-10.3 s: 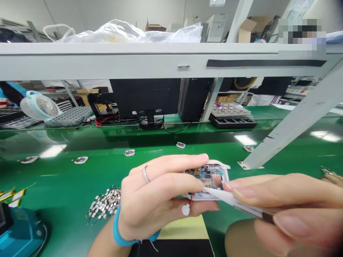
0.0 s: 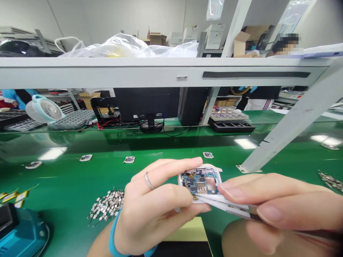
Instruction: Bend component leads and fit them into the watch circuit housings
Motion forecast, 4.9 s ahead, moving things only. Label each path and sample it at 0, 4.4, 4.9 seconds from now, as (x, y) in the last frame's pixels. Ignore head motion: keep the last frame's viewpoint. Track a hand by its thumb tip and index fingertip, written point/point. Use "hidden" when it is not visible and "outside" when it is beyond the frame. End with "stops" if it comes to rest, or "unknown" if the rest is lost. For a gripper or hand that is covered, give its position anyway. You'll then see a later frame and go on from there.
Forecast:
white watch circuit housing: (200, 183) (157, 155) (155, 158)
white watch circuit housing: (208, 155) (208, 155) (197, 160)
left hand: (206, 207)/(193, 209) (164, 160)/(162, 150) (194, 157)/(193, 151)

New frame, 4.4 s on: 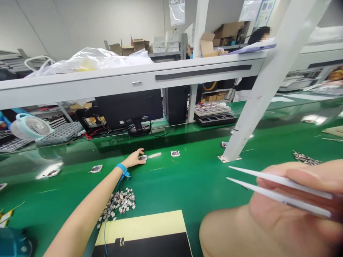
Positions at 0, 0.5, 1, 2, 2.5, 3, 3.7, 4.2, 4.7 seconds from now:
white-tipped tweezers: hidden hidden (187, 176) (175, 189) (168, 197) (159, 205) (184, 211) (177, 209) (169, 207)
white watch circuit housing: (143, 157) (96, 163) stops
white watch circuit housing: (175, 153) (174, 155) (150, 149) (155, 171) (152, 181) (149, 181) (146, 187) (143, 187) (142, 187)
left hand: (148, 161)/(146, 151) (177, 154)/(176, 148) (157, 160)/(140, 125) (152, 184)/(149, 189) (150, 199)/(140, 204) (146, 200)/(137, 211) (153, 216)/(139, 195) (150, 211)/(138, 193) (148, 213)/(135, 190)

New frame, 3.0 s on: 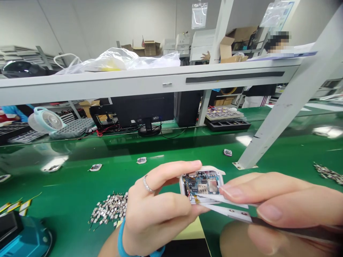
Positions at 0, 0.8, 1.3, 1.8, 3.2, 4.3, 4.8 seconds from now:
white-tipped tweezers: (252, 216) (263, 223) (253, 220) (244, 217) (240, 221) (247, 206) (250, 197)
white watch circuit housing: (202, 186) (203, 193) (198, 192) (196, 191) (192, 192) (192, 183) (187, 179)
left hand: (202, 206)/(198, 217) (220, 225)/(199, 201) (215, 219)/(195, 198) (210, 221)/(191, 195) (201, 216)/(187, 196) (199, 204)/(187, 186) (181, 195)/(184, 183)

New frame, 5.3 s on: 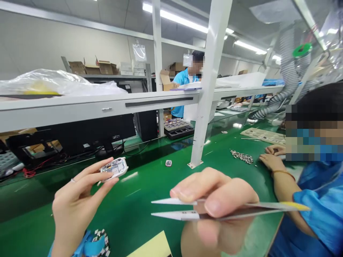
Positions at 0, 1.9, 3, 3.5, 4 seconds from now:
white-tipped tweezers: (204, 209) hidden hidden hidden (144, 202)
white watch circuit housing: (114, 169) (82, 189) stops
pink watch circuit housing: (168, 163) (107, 171) (125, 190) (128, 192) (129, 196)
left hand: (115, 177)/(113, 176) (130, 176)/(117, 147) (130, 199)/(118, 210) (137, 206)/(117, 210) (132, 211)/(115, 217)

